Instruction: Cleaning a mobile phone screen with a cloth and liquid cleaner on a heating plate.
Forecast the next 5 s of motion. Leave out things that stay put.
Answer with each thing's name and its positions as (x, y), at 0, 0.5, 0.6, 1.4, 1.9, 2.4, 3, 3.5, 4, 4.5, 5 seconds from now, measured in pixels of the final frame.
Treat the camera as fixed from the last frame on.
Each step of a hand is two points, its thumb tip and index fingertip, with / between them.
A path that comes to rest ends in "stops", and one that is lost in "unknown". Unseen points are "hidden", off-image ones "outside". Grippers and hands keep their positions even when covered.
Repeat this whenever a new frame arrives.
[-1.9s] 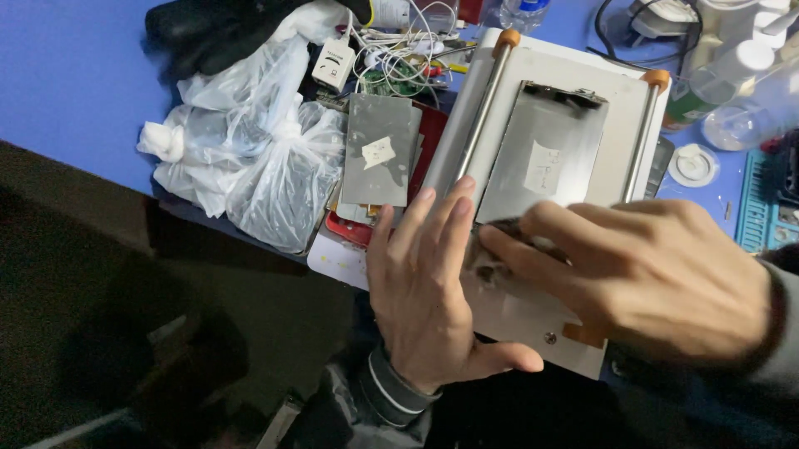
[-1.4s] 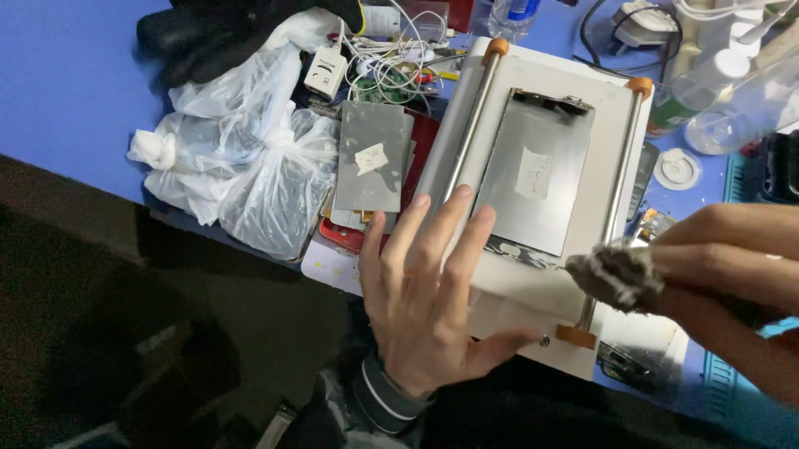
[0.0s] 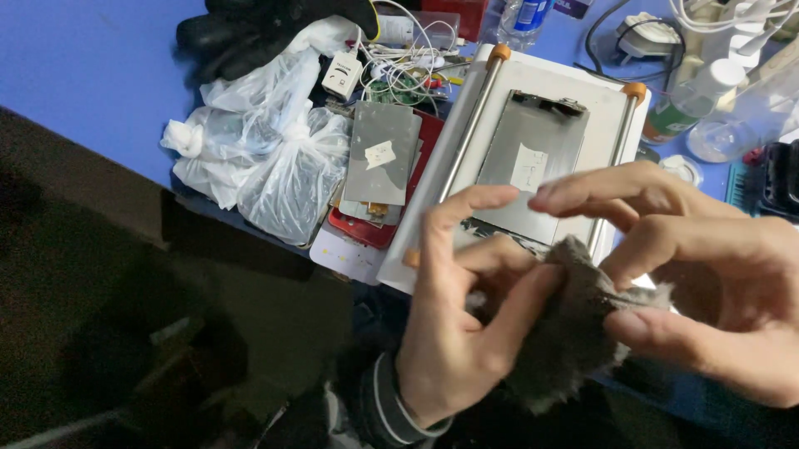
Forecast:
grey cleaning cloth: (572, 324) (648, 244) (594, 214) (516, 236) (490, 215) (539, 234) (524, 231) (508, 212) (546, 233) (561, 234) (551, 189)
left hand: (553, 284)/(511, 189) (518, 311)/(518, 302) (502, 302)/(495, 277) (492, 315)/(482, 247) (484, 323)/(463, 242) (486, 315)/(476, 231) (496, 314)/(478, 226) (514, 324)/(475, 234) (513, 321)/(480, 230) (518, 320)/(489, 234) (508, 319)/(479, 231)
right hand: (615, 326)/(620, 326) (657, 253)/(656, 216) (606, 241)/(604, 212) (541, 263)/(511, 242) (532, 251)/(491, 223) (555, 244)/(538, 235) (561, 251)/(529, 240) (561, 235)/(524, 217) (573, 251)/(555, 241) (583, 240)/(582, 240) (582, 196)/(562, 200)

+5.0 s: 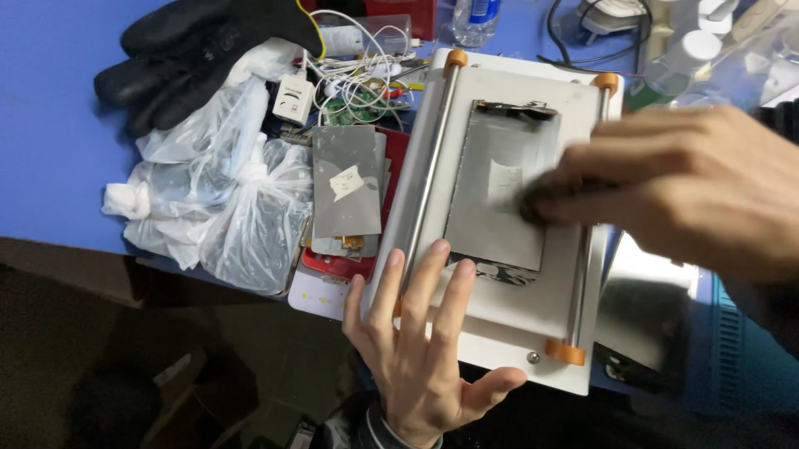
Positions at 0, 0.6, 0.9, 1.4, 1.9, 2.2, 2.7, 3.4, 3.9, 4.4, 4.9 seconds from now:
grey cleaning cloth: (542, 202) (541, 172) (537, 167) (526, 133) (503, 139) (493, 127) (476, 122) (468, 153) (458, 228) (473, 150) (471, 194)
left hand: (517, 373)/(472, 267) (515, 371)/(469, 267) (513, 373)/(467, 266) (511, 371)/(466, 266) (509, 373)/(467, 266) (513, 374)/(467, 267) (513, 377)/(468, 265) (508, 376)/(466, 263) (510, 373)/(467, 267) (518, 369)/(457, 267) (515, 366)/(452, 262)
right hand: (576, 206)/(556, 213) (582, 179)/(557, 177) (571, 165)/(568, 156) (573, 127)/(548, 136) (554, 129)/(523, 134) (546, 105)/(511, 124) (510, 117)/(488, 120) (520, 127)/(483, 156) (494, 216)/(468, 220) (507, 157)/(473, 171) (523, 161)/(482, 174)

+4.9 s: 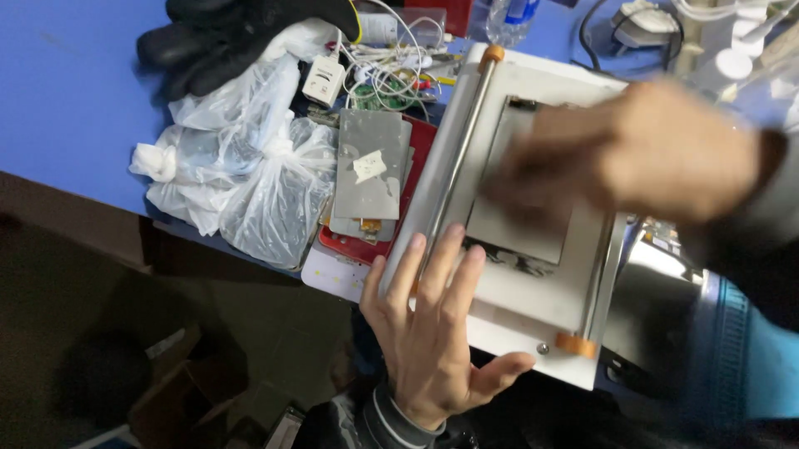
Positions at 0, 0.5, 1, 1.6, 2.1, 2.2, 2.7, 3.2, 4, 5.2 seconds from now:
grey cleaning cloth: (499, 190) (480, 218) (514, 230) (620, 187) (599, 130) (617, 130) (629, 124) (584, 246) (602, 166) (571, 211)
left hand: (532, 354)/(478, 250) (533, 352)/(479, 246) (539, 353)/(487, 245) (530, 359)/(498, 252) (531, 352)/(499, 252) (532, 353)/(499, 251) (531, 351)/(497, 251) (559, 357)/(523, 271) (576, 339)/(530, 261) (535, 313)/(490, 230)
right hand: (555, 163)/(513, 171) (524, 210)/(504, 203) (559, 246)/(528, 229) (612, 214)/(616, 206) (631, 143)/(613, 129) (633, 152)/(619, 136) (656, 135)/(633, 127) (636, 266)/(592, 254) (640, 170)/(625, 177) (611, 199)/(602, 210)

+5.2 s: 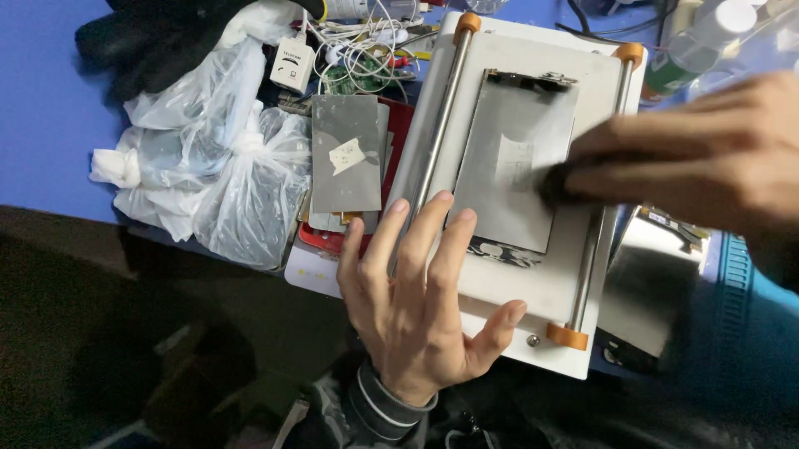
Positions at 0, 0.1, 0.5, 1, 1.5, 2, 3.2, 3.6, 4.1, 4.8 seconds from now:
grey cleaning cloth: (562, 183) (568, 152) (568, 250) (462, 232) (467, 236) (537, 332) (428, 260) (442, 249) (441, 238) (446, 254)
left hand: (520, 301)/(469, 214) (520, 302)/(469, 217) (527, 304)/(434, 224) (536, 371)/(422, 234) (539, 374)/(436, 217) (525, 351)/(517, 266) (444, 232)/(435, 222) (457, 221)/(446, 198) (452, 213)/(450, 180) (460, 223)/(464, 192)
right hand: (605, 167)/(595, 180) (605, 159)/(590, 169) (601, 278)/(580, 265) (515, 253)/(500, 247) (515, 265)/(486, 244) (561, 304)/(553, 275) (606, 290)/(600, 279) (596, 308)/(591, 298) (590, 346)/(588, 349) (566, 349)/(549, 333)

